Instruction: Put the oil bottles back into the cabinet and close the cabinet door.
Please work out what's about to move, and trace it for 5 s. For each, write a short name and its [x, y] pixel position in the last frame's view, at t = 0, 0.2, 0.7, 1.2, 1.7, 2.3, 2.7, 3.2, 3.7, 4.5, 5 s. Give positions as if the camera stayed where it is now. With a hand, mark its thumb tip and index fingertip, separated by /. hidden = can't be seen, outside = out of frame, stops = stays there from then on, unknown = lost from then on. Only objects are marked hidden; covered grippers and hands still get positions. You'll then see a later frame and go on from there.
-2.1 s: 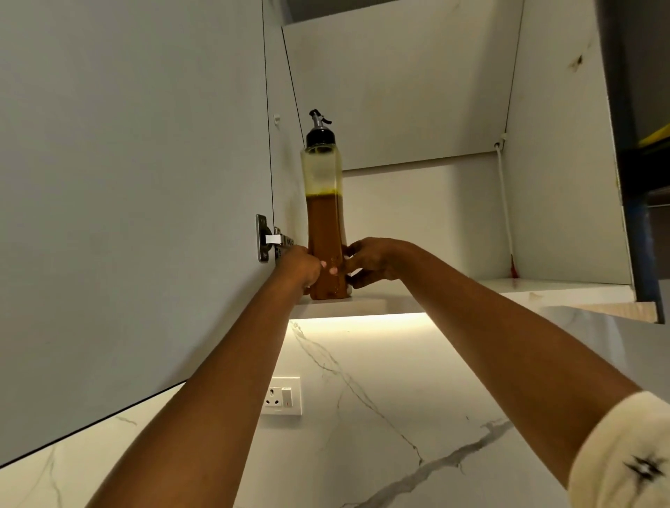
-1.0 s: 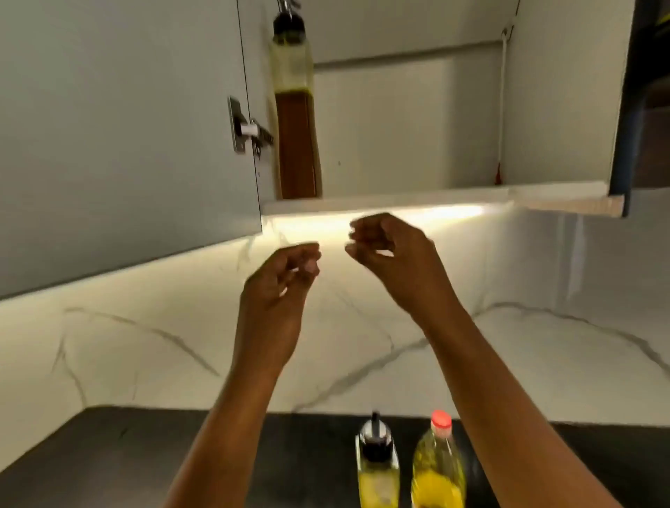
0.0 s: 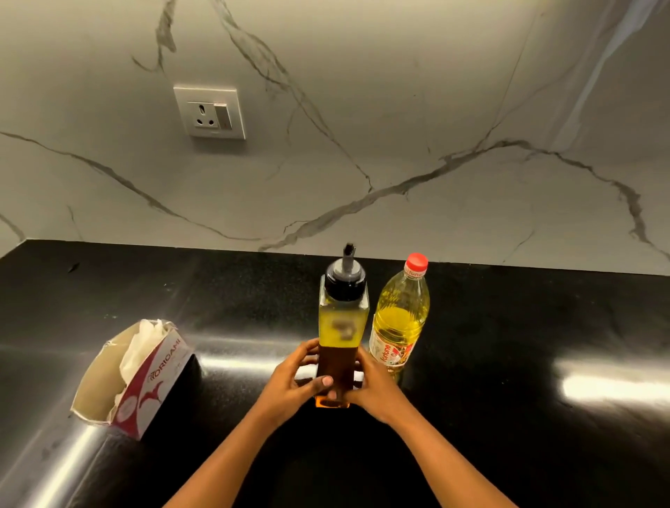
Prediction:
oil dispenser bottle with black spout: [341, 337] [331, 344] hidden hidden hidden outside outside hidden hidden hidden hidden
plastic oil bottle with red cap: [399, 317] [399, 317] [399, 317] [399, 317] [399, 317] [399, 317] [399, 317] [399, 317] [399, 317] [507, 147] hidden
left hand: [335, 376]/[327, 339] [334, 363]/[321, 322] unknown
right hand: [327, 398]/[336, 354] [330, 390]/[339, 335] unknown

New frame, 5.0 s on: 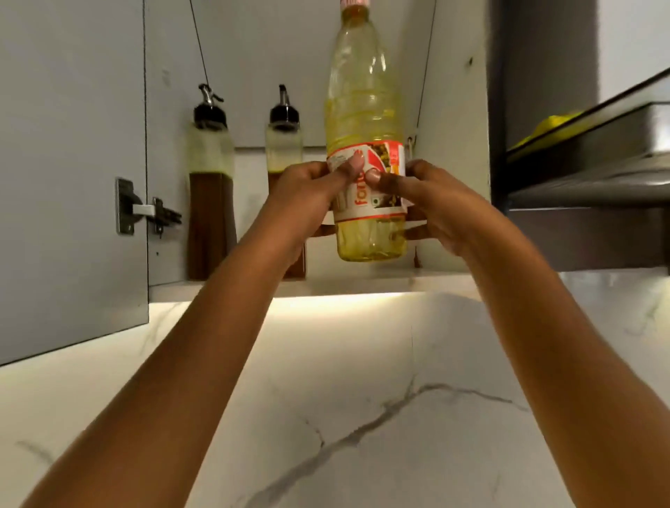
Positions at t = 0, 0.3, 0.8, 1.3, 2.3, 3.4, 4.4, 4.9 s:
plastic oil bottle with red cap: [365, 136] [362, 170] [362, 194] [360, 196] hidden hidden hidden hidden
hinged cabinet door: [71, 168] [71, 168] [71, 168] [71, 168] [71, 168] outside [338, 38] [319, 98]
left hand: [361, 156]/[355, 169] [364, 191]/[352, 196] [363, 220]/[346, 212] [361, 228]/[336, 215] unknown
right hand: [365, 173]/[380, 171] [364, 200]/[373, 200] [362, 237]/[368, 221] [360, 240]/[370, 224] unknown

